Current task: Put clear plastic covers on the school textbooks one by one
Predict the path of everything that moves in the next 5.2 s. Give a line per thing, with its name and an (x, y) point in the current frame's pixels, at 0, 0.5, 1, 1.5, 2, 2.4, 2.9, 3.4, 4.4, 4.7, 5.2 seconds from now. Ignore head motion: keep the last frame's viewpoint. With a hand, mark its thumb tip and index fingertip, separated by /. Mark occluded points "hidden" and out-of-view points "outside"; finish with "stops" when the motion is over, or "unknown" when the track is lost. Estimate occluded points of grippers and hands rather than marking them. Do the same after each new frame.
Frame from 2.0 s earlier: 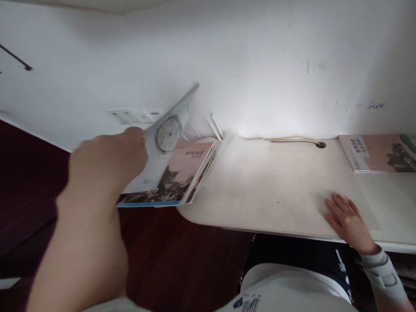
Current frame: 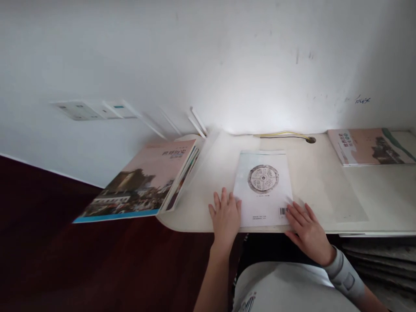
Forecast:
white and green calligraphy textbook: (263, 188) (263, 187) (263, 187) (264, 186) (271, 186) (276, 185) (281, 184) (281, 184) (284, 185) stops
clear plastic book cover: (301, 180) (301, 180) (301, 180) (301, 180) (312, 180) (326, 182) (328, 182) (330, 182) (330, 182) (330, 182) (334, 181)
left hand: (238, 201)/(233, 195) (238, 203)/(234, 197) (250, 208)/(245, 191) (286, 222)/(278, 195) (289, 213)/(305, 201) (314, 213)/(322, 208) (325, 215)/(330, 209) (331, 210)/(333, 203) (329, 215)/(331, 206) (330, 214)/(332, 206) (334, 214)/(336, 209)
right hand: (288, 229)/(284, 214) (288, 229)/(284, 214) (288, 229)/(284, 214) (292, 218)/(285, 214) (319, 202)/(315, 210) (356, 204)/(352, 200) (348, 206)/(345, 199) (345, 205)/(345, 198) stops

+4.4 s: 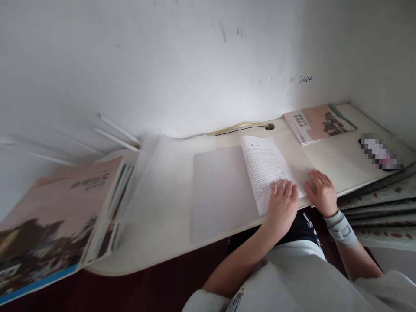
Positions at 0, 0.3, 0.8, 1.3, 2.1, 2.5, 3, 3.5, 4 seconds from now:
white and green calligraphy textbook: (248, 181) (249, 182) (250, 181) (248, 182) (250, 182) (250, 182) (251, 180) (254, 178) (257, 178)
clear plastic book cover: (294, 165) (294, 164) (297, 163) (296, 163) (298, 163) (299, 163) (301, 161) (302, 159) (304, 160)
left hand: (294, 197)/(296, 187) (295, 195)/(297, 188) (298, 194)/(301, 188) (278, 203)/(286, 192) (280, 202)/(288, 193) (282, 201)/(290, 193) (285, 200)/(293, 193) (291, 198)/(297, 191) (290, 198)/(296, 187)

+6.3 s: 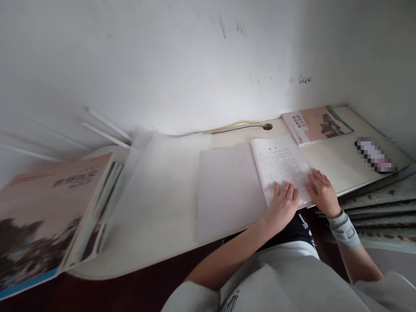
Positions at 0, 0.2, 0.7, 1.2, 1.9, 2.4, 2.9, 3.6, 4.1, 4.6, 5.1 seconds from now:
white and green calligraphy textbook: (259, 179) (260, 180) (260, 178) (262, 179) (278, 164) (284, 173) (280, 174) (285, 173) (281, 174) stops
clear plastic book cover: (304, 161) (305, 162) (260, 178) (261, 179) (225, 176) (239, 174) (236, 181) (239, 182) (231, 182) stops
left hand: (295, 199)/(297, 191) (296, 197)/(299, 190) (230, 187)/(226, 173) (207, 194)/(203, 192) (279, 157)/(282, 154) (239, 193)/(243, 177) (285, 210)/(279, 195) (207, 210)/(198, 196) (168, 225)/(172, 215) (262, 199)/(255, 185) (263, 201)/(256, 186)
right hand: (308, 185)/(307, 175) (308, 185)/(308, 176) (307, 185)/(307, 173) (261, 219)/(257, 207) (310, 160)/(277, 160) (305, 175)/(299, 171) unknown

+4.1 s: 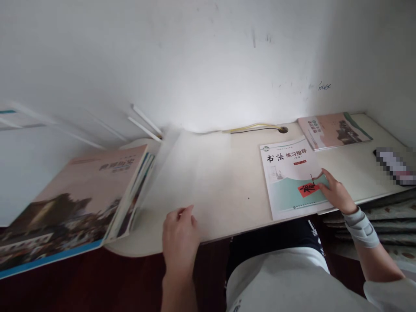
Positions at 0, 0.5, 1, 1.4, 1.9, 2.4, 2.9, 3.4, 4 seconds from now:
left hand: (191, 213)/(194, 205) (275, 199)/(269, 185) (276, 201)/(269, 186) (278, 203)/(270, 187) (282, 201)/(278, 188) (308, 187)/(310, 193) (307, 187)/(310, 191) (271, 189)/(270, 195) (241, 205)/(236, 189)
right hand: (321, 183)/(322, 168) (321, 182)/(320, 173) (320, 180)/(320, 174) (320, 181)/(321, 172) (322, 182)/(315, 170) (308, 189)/(305, 171) (311, 189)/(308, 170) (287, 211)/(284, 184) (261, 214)/(257, 195)

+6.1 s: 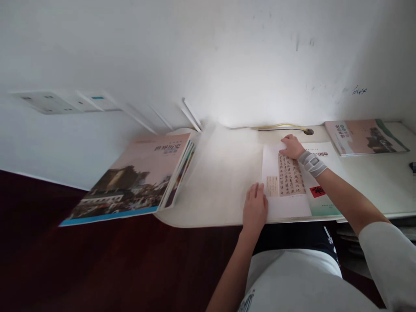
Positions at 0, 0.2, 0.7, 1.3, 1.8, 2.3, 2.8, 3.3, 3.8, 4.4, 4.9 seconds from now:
left hand: (262, 196)/(263, 185) (262, 196)/(263, 185) (262, 196)/(264, 187) (261, 199)/(262, 204) (262, 199)/(262, 203) (262, 200)/(262, 204) (263, 200)/(263, 204) (293, 217)/(293, 202) (285, 213)/(292, 202) (284, 215)/(291, 203) (281, 216)/(290, 201)
right hand: (280, 151)/(281, 141) (281, 152)/(281, 142) (289, 187)/(291, 166) (286, 216)/(288, 187) (291, 215)/(288, 191) (288, 216)/(281, 204) (289, 213)/(286, 191) (294, 196)/(297, 175) (292, 199)/(294, 176) stops

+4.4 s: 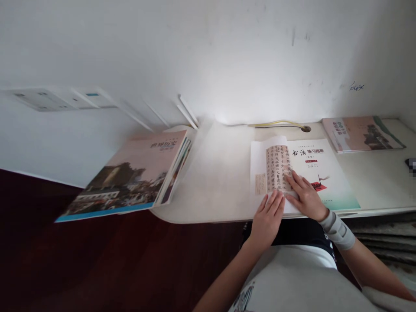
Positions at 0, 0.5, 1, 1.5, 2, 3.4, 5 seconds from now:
clear plastic book cover: (244, 177) (244, 177) (244, 177) (244, 177) (244, 177) (244, 177) (229, 185)
left hand: (280, 211)/(287, 200) (277, 212)/(286, 198) (276, 213)/(285, 200) (274, 214)/(283, 202) (273, 216)/(281, 206) (287, 215)/(292, 203) (226, 192)/(225, 196)
right hand: (289, 195)/(287, 176) (289, 195)/(289, 175) (291, 194)/(288, 176) (291, 194)/(290, 174) (287, 198)/(285, 178) (274, 142)/(271, 140) (273, 148)/(277, 139)

